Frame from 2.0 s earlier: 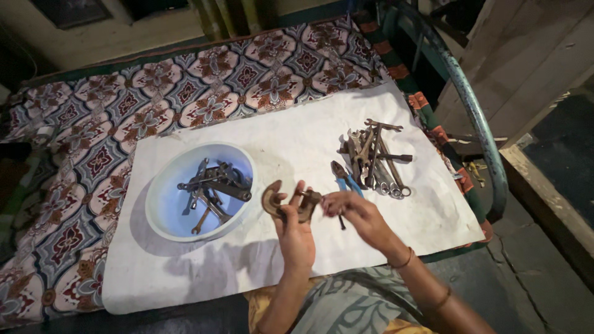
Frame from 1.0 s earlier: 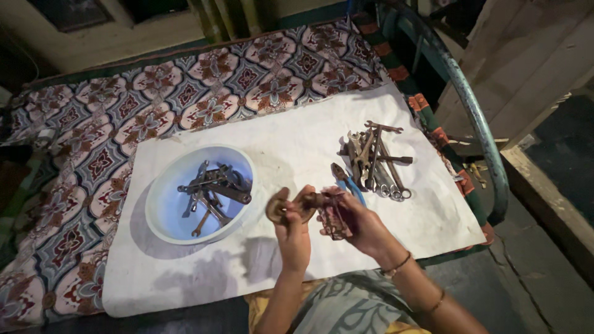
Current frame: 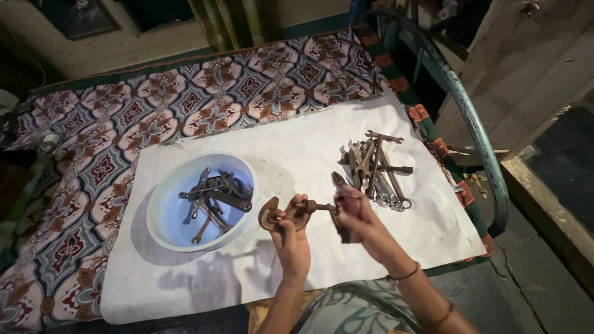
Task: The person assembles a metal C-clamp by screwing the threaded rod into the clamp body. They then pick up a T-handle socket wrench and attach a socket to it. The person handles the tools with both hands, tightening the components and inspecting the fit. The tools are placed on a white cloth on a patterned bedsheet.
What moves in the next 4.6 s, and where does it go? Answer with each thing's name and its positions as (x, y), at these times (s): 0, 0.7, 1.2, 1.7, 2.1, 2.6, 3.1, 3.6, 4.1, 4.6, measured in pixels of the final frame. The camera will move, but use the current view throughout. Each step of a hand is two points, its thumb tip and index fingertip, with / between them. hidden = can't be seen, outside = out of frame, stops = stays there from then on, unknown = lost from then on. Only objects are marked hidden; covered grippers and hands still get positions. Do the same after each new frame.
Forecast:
rusty metal C-clamp: (288, 218) (286, 217) (284, 219) (287, 216) (298, 221) (298, 218) (291, 223) (294, 222) (296, 223) (299, 227)
small maroon rag: (348, 210) (357, 203) (320, 211) (329, 196) (336, 183) (325, 215) (326, 221) (328, 221) (328, 221) (322, 223)
left hand: (285, 222)/(284, 212) (281, 217)/(281, 207) (275, 217)/(275, 207) (291, 213)/(291, 202) (289, 217)/(291, 206) (287, 216)/(289, 204) (282, 220)/(283, 208) (279, 224)/(286, 209) (284, 221)/(290, 209) (290, 222)/(295, 209)
right hand: (342, 215)/(343, 189) (341, 220)/(354, 184) (334, 219)/(313, 211) (312, 221)/(304, 198) (347, 202)/(342, 184) (340, 227)/(328, 216) (343, 229)/(328, 222) (345, 230)/(327, 223) (348, 230)/(327, 219) (336, 233)/(323, 221)

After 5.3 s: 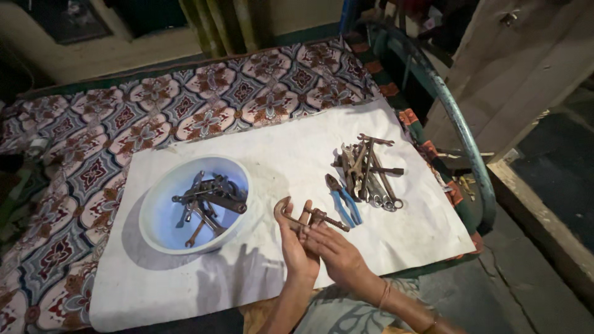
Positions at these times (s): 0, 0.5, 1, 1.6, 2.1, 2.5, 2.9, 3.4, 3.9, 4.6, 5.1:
rusty metal C-clamp: (297, 222) (298, 225) (295, 206) (306, 220) (304, 224) (302, 208) (300, 202) (300, 204) (308, 197) (306, 201) (314, 207)
small maroon rag: (305, 237) (318, 230) (291, 224) (300, 199) (324, 219) (293, 192) (332, 182) (319, 199) (291, 202) (298, 208) (300, 201)
left hand: (279, 219)/(291, 207) (271, 223)/(291, 204) (273, 218)/(297, 195) (284, 219)/(308, 197) (267, 216)/(289, 191) (283, 195)/(302, 180) (274, 195)/(284, 180) (276, 196)/(286, 181) (282, 195)/(293, 178) (285, 198)/(296, 184) (292, 194)/(302, 182)
right hand: (322, 249)/(307, 241) (336, 239)/(317, 232) (308, 236)/(291, 224) (315, 213)/(302, 205) (342, 230)/(321, 235) (305, 204)/(291, 196) (341, 192)/(331, 181) (336, 206)/(317, 201) (306, 210)/(292, 204) (314, 216)/(300, 211) (310, 206)/(300, 199)

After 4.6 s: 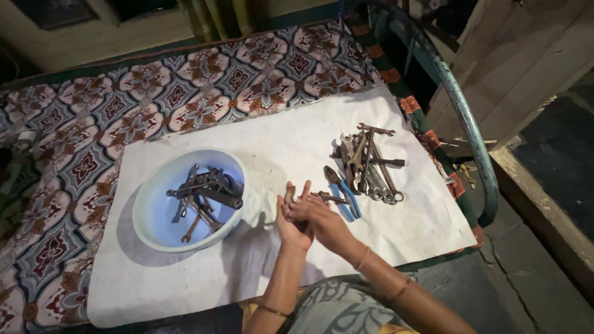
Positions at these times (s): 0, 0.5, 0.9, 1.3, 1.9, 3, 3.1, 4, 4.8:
rusty metal C-clamp: (301, 200) (308, 207) (298, 207) (304, 209) (314, 214) (316, 210) (313, 203) (304, 190) (299, 186)
small maroon rag: (291, 211) (293, 203) (334, 204) (327, 202) (342, 212) (305, 191) (311, 194) (324, 199) (323, 192)
left hand: (278, 198)/(289, 183) (285, 194)/(296, 180) (270, 197)/(282, 189) (275, 197)/(292, 188) (286, 198)/(299, 198) (314, 202)/(319, 191) (307, 202)/(314, 188) (285, 201)/(292, 192) (281, 203)/(285, 192)
right hand: (308, 218)/(294, 214) (304, 208)/(294, 202) (348, 210)/(329, 200) (340, 207)/(324, 196) (342, 220)/(333, 203) (317, 197)/(304, 189) (320, 194)/(310, 186) (340, 210)/(321, 196) (338, 198)/(328, 194)

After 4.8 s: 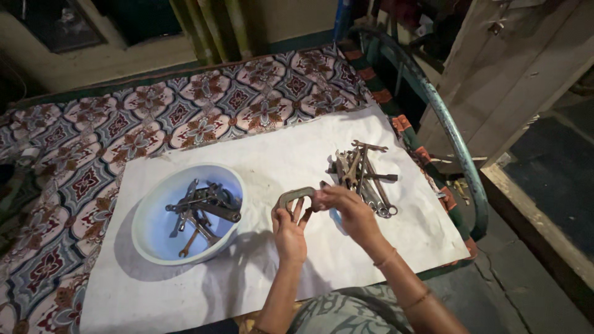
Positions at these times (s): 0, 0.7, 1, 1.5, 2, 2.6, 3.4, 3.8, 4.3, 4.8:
rusty metal C-clamp: (297, 195) (299, 193) (298, 192) (299, 190) (296, 191) (283, 190) (210, 211) (199, 216) stops
small maroon rag: (319, 199) (344, 201) (334, 203) (349, 203) (356, 211) (331, 192) (296, 209) (340, 178) (359, 192) (360, 186)
left hand: (279, 211)/(283, 201) (276, 206)/(281, 199) (274, 206)/(281, 198) (275, 204)/(281, 194) (269, 200)/(277, 188) (269, 208)/(272, 201) (225, 216)/(222, 215) (255, 214)/(241, 209) (313, 211)/(313, 201) (342, 226)/(345, 217)
right hand: (334, 206)/(324, 202) (351, 199)/(342, 203) (342, 204)/(332, 199) (353, 203)/(345, 201) (355, 202)/(339, 201) (325, 199)/(323, 197) (298, 218)/(291, 208) (339, 181)/(344, 171) (358, 182)/(363, 187) (358, 179)/(364, 186)

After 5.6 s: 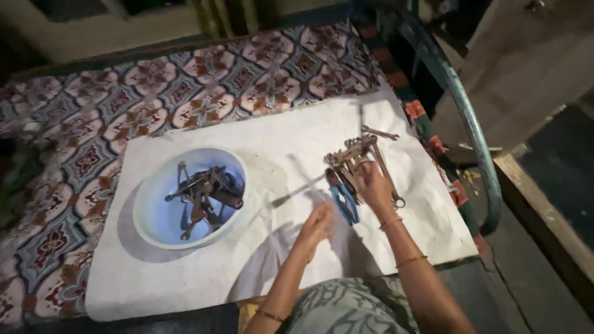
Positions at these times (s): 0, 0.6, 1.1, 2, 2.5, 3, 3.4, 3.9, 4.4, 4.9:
cross-shaped socket wrench: (353, 167) (303, 204) (306, 211) (306, 214) (309, 216) (308, 223) (311, 227) (310, 229) (311, 230) (316, 225)
small maroon rag: (361, 174) (352, 186) (311, 207) (308, 207) (318, 191) (319, 203) (316, 203) (331, 188) (345, 179) (342, 173)
left hand: (328, 215)/(329, 206) (293, 206)/(300, 195) (295, 206)/(306, 199) (303, 210)/(310, 202) (314, 213)/(317, 204) (322, 221)/(321, 211) (316, 218)/(309, 210) (315, 218)/(311, 214) (318, 222)/(313, 214) (321, 212)/(316, 204)
right hand: (359, 175)/(364, 170) (347, 200)/(342, 189) (322, 213)/(308, 202) (327, 211)/(313, 205) (327, 193)/(314, 187) (326, 208)/(317, 198) (326, 206)/(315, 202) (342, 196)/(328, 190) (344, 188)/(336, 182) (352, 171)/(343, 161)

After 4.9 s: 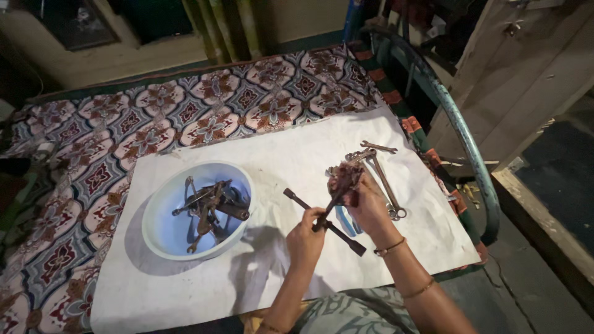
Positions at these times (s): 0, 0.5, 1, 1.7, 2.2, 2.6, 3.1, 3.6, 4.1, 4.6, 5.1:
cross-shaped socket wrench: (324, 221) (334, 207) (329, 214) (318, 208) (323, 207) (320, 201) (320, 205) (321, 206) (319, 204) stops
small maroon rag: (345, 182) (325, 174) (329, 208) (322, 179) (321, 175) (336, 189) (313, 169) (321, 176) (327, 173) (337, 192) (321, 177)
left hand: (326, 220)/(321, 212) (328, 205)/(325, 186) (322, 196)/(321, 184) (318, 182)/(317, 176) (330, 195)/(331, 187) (322, 193)/(321, 186) (325, 196)/(323, 189) (324, 198)/(323, 190) (322, 195)/(320, 189) (305, 188)/(304, 184) (314, 194)/(312, 188)
right hand: (355, 180)/(346, 171) (324, 176)/(323, 169) (325, 209)/(323, 198) (317, 186)/(313, 180) (326, 162)/(325, 152) (337, 186)/(340, 180) (315, 178)/(312, 174) (321, 193)/(311, 183) (323, 188)/(318, 184) (341, 205)/(341, 188) (324, 169)/(315, 170)

